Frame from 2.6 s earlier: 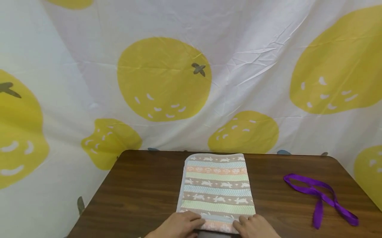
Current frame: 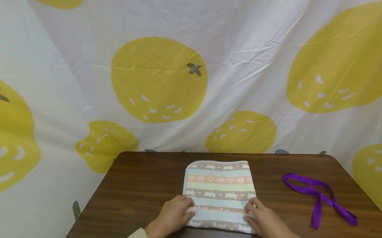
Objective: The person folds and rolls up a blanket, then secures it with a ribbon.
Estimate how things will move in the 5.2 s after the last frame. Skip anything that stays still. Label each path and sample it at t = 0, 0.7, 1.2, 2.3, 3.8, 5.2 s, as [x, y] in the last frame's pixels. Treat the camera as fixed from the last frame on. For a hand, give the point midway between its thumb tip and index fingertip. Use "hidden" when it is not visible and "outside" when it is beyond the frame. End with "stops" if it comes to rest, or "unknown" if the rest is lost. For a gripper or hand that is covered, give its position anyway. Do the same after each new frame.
left hand: [196, 205] [207, 210] [208, 213] [204, 199] [201, 198] [205, 205]
right hand: [243, 211] [236, 216] [237, 219] [243, 206] [242, 203] [237, 210]

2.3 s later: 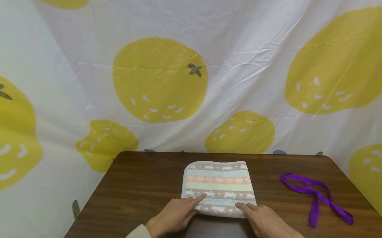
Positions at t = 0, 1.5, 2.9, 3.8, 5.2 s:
pastel striped bunny blanket: [218, 190] [218, 195] [217, 194] [218, 193] [219, 197]
right hand: [242, 205] [241, 202] [236, 209] [238, 199] [236, 197]

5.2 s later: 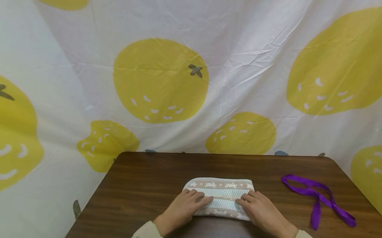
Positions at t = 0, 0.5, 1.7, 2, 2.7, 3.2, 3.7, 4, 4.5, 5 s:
pastel striped bunny blanket: [220, 198] [220, 198] [220, 197] [220, 197] [221, 200] [223, 206] [224, 204] [224, 201] [222, 197] [220, 195]
left hand: [205, 196] [206, 199] [205, 201] [205, 199] [202, 198] [206, 202] [207, 192] [206, 187] [208, 188] [213, 190]
right hand: [237, 198] [237, 206] [241, 200] [242, 201] [240, 202] [242, 204] [240, 196] [241, 193] [241, 189] [228, 190]

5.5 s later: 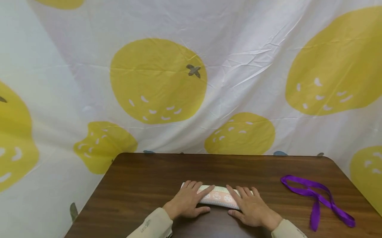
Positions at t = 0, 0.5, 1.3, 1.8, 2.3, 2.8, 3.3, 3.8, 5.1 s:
pastel striped bunny blanket: [219, 196] [219, 196] [219, 195] [219, 194] [219, 192] [220, 181] [220, 170] [221, 175] [221, 176]
left hand: [213, 192] [213, 193] [212, 190] [207, 187] [206, 185] [207, 174] [208, 165] [212, 172] [213, 171]
right hand: [227, 194] [228, 193] [229, 192] [231, 191] [234, 189] [234, 178] [234, 166] [232, 172] [253, 162]

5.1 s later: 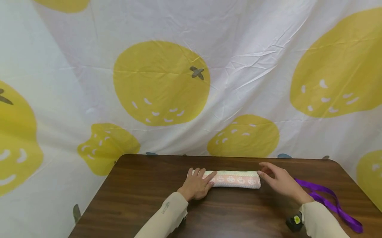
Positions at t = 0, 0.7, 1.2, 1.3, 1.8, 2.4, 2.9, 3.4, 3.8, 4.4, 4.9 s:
purple satin ribbon: [315, 196] [315, 196] [319, 191] [319, 191] [318, 201] [270, 213] [250, 217] [229, 212] [226, 207] [226, 204] [228, 200]
left hand: [216, 173] [216, 174] [216, 173] [216, 173] [215, 172] [216, 170] [229, 184] [220, 206] [205, 200] [181, 194] [168, 193]
right hand: [256, 165] [287, 173] [283, 182] [282, 182] [274, 183] [253, 195] [236, 201] [234, 206] [243, 201] [272, 202] [289, 195]

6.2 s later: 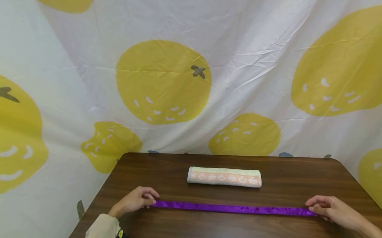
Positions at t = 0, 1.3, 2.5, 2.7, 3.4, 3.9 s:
left hand: [161, 195] [163, 184] [204, 168] [208, 167] [215, 172] [214, 173]
right hand: [305, 202] [299, 196] [248, 175] [243, 174] [238, 174] [239, 173]

